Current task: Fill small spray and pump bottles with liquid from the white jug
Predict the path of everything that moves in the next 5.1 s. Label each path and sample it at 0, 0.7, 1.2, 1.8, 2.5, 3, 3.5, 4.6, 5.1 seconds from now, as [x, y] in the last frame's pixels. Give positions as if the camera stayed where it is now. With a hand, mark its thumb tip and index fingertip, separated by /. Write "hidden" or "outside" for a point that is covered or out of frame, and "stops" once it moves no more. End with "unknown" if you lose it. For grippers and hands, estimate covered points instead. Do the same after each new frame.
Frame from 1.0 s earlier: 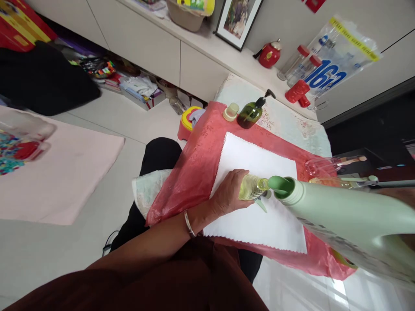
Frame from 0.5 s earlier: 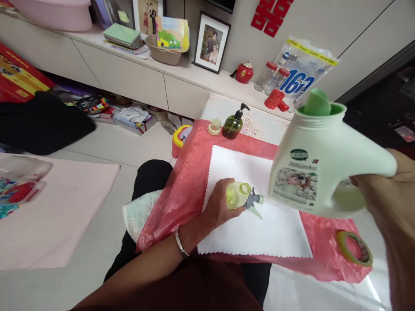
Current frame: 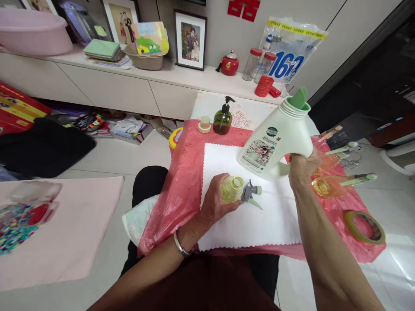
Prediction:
grey and green trigger spray head: [251, 193] [251, 191] [261, 188] [299, 176] [237, 184] [239, 183] [236, 181] [235, 181] [234, 178]
right hand: [295, 151]/[295, 149] [263, 196]/[257, 187] unknown

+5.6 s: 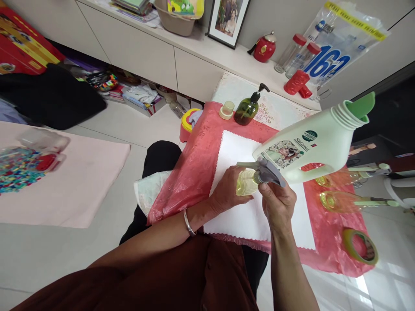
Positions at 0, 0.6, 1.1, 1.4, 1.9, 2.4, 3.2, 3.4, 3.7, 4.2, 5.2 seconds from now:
grey and green trigger spray head: [268, 172] [271, 171] [273, 173] [273, 173] [274, 174] [274, 174] [278, 175] [279, 176] [263, 178] [264, 179] [258, 178]
right hand: [260, 184]/[261, 171] [259, 184]/[260, 174] [258, 182]/[263, 175] [261, 182]/[258, 172] [258, 182]/[257, 176] [256, 180]/[256, 172] [288, 191]/[317, 151] [276, 183]/[294, 132] [278, 180]/[239, 150] [263, 181]/[236, 149] [259, 179]/[252, 161]

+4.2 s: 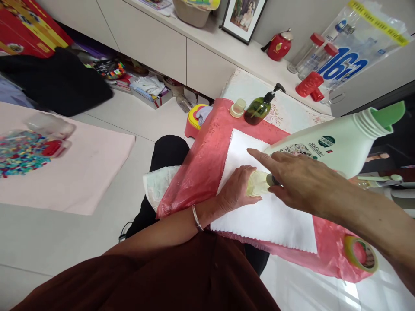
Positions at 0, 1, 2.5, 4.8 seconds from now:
clear yellow spray bottle: [257, 184] [254, 182] [340, 229] [372, 233]
grey and green trigger spray head: [273, 181] [269, 179] [393, 247] outside
dark green pump bottle: [257, 111] [257, 111] [257, 111] [254, 153]
black pump head: [275, 91] [275, 91] [275, 91] [276, 138]
right hand: [273, 183]/[249, 149] [271, 181]/[264, 163] [400, 231]/[396, 235] [293, 228]/[285, 218]

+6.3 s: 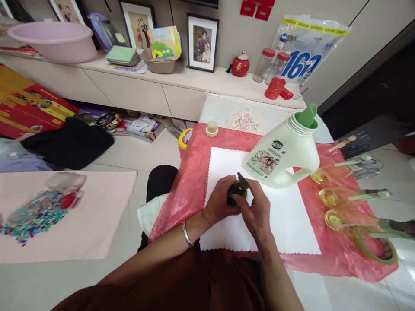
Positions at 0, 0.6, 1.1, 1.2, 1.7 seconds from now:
black pump head: [241, 184] [248, 189] [290, 181] [264, 184] [249, 189]
right hand: [238, 193]/[238, 181] [244, 194]/[241, 183] [290, 190]/[292, 180] [266, 190]/[264, 184] [274, 186]/[276, 191]

